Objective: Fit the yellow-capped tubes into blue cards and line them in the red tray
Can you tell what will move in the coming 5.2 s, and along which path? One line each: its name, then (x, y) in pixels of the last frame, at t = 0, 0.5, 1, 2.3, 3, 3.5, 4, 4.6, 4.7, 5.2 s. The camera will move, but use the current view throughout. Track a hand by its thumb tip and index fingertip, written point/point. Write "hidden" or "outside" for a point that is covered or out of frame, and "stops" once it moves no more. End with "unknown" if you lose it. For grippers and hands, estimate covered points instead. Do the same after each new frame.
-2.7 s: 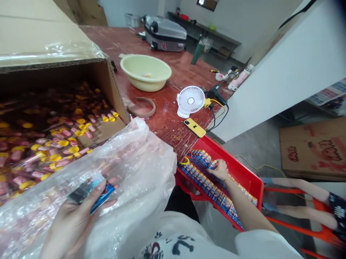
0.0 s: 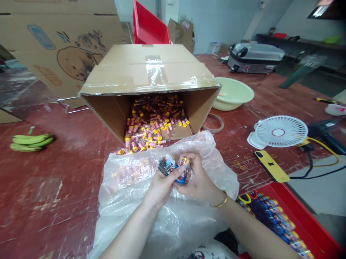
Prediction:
stack of blue printed cards: (169, 168) (169, 165) (180, 171) (160, 176) (168, 171) (169, 173) (169, 173) (171, 173) (172, 174) (172, 166)
yellow-capped tube: (184, 168) (186, 168) (318, 239) hidden hidden hidden hidden hidden hidden hidden
yellow-capped tube: hidden hidden hidden (165, 135) (180, 155) (180, 167) (184, 152) (185, 159) (184, 158) (183, 169)
left hand: (185, 167)/(183, 159) (181, 162)/(181, 158) (193, 168)/(187, 167) (171, 172)/(170, 173) (181, 170)/(179, 168) (185, 176)/(182, 175) (182, 175)/(177, 170) (185, 176)/(181, 174) (185, 173)/(183, 172) (184, 159)/(189, 162)
right hand: (176, 183)/(183, 160) (178, 183)/(186, 160) (298, 232)/(325, 234) (162, 136)/(165, 134) (184, 147)/(186, 146) (180, 158)/(183, 158) (189, 151)/(192, 149) (187, 155)/(192, 152) (187, 154)/(191, 152) (178, 187)/(184, 159)

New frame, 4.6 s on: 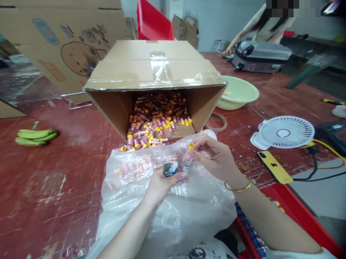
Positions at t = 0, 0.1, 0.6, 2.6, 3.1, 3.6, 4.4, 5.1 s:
stack of blue printed cards: (174, 170) (174, 171) (175, 163) (180, 167) (162, 170) (167, 169) (174, 165) (178, 170)
yellow-capped tube: (188, 156) (188, 155) (185, 166) hidden hidden hidden hidden hidden
yellow-capped tube: hidden hidden hidden hidden hidden (182, 150) (187, 166) (298, 209)
left hand: (187, 173)/(183, 171) (188, 171)/(185, 169) (187, 156)/(192, 160) (192, 167)/(186, 166) (175, 169)/(172, 169) (182, 172)/(177, 168) (192, 164)/(190, 162) (192, 169)/(185, 162)
right hand: (191, 152)/(195, 149) (190, 151)/(194, 150) (180, 184)/(187, 156) (265, 184)/(275, 178) (159, 140)/(161, 134) (185, 153)/(186, 141) (180, 182)/(186, 157) (273, 206)/(303, 205)

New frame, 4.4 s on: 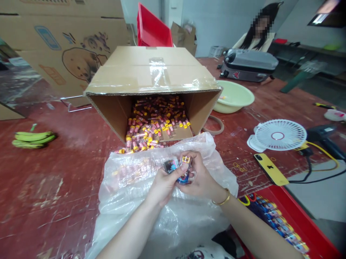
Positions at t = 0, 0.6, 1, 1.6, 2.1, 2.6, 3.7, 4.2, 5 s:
stack of blue printed cards: (171, 167) (175, 172) (180, 168) (176, 169) (158, 169) (164, 170) (167, 165) (170, 168) (176, 172)
yellow-capped tube: (184, 168) (293, 210) (308, 255) hidden hidden hidden hidden hidden hidden
yellow-capped tube: hidden hidden hidden hidden hidden (174, 151) (180, 170) (331, 242) hidden
left hand: (188, 166)/(188, 164) (189, 171)/(183, 164) (195, 172)/(187, 167) (187, 169)/(182, 167) (171, 168)/(170, 169) (178, 171)/(174, 169) (184, 160)/(186, 161) unknown
right hand: (177, 184)/(183, 159) (269, 207)/(297, 206) (290, 251)/(316, 253) unknown

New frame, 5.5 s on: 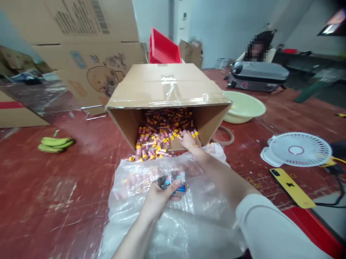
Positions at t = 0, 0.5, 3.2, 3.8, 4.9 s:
stack of blue printed cards: (172, 183) (175, 181) (189, 180) (173, 181) (180, 183)
yellow-capped tube: (181, 136) (192, 158) hidden hidden hidden
yellow-capped tube: hidden hidden hidden (188, 133) (196, 160)
left hand: (181, 180)/(181, 183) (189, 183)/(185, 184) (203, 182)/(194, 174) (182, 180)/(180, 177) (192, 181)/(190, 183)
right hand: (175, 134)/(176, 132) (192, 165)/(195, 153) outside (184, 134)/(185, 130) (197, 160)/(198, 156)

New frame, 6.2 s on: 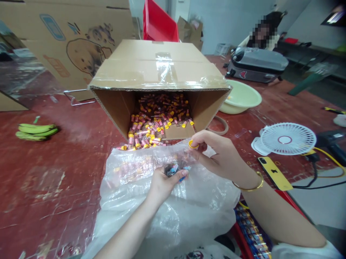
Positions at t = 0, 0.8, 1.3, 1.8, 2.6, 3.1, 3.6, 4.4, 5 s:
stack of blue printed cards: (176, 171) (176, 173) (174, 171) (173, 163) (176, 172) (177, 173) (178, 174) (150, 174) (164, 171)
yellow-capped tube: (190, 151) (188, 155) (188, 159) (184, 166) (230, 160) outside hidden hidden hidden
yellow-capped tube: hidden hidden hidden hidden hidden hidden hidden (159, 136) (176, 152)
left hand: (187, 170)/(183, 175) (188, 171)/(186, 175) (185, 164)/(188, 163) (185, 157)/(189, 159) (188, 166)/(186, 160) unknown
right hand: (191, 151)/(194, 150) (188, 152)/(191, 151) (193, 148)/(195, 150) (179, 183)/(184, 156) (217, 170)/(233, 154) outside outside (160, 137)/(163, 137) (176, 158)/(182, 146)

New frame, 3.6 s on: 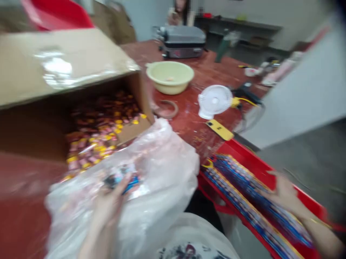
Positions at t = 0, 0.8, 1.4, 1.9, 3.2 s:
stack of blue printed cards: (122, 180) (84, 199) (102, 187) (107, 185) (102, 180)
yellow-capped tube: hidden (97, 149) (99, 162) (105, 164) (117, 174)
left hand: (132, 174)/(129, 171) (97, 188)/(103, 188) (115, 178)/(117, 180) (118, 179)/(120, 182) (110, 168)/(124, 162)
right hand: (255, 185)/(263, 174) (96, 150)/(104, 148) (99, 169)/(104, 153) (103, 169)/(108, 154) (119, 190)/(113, 166)

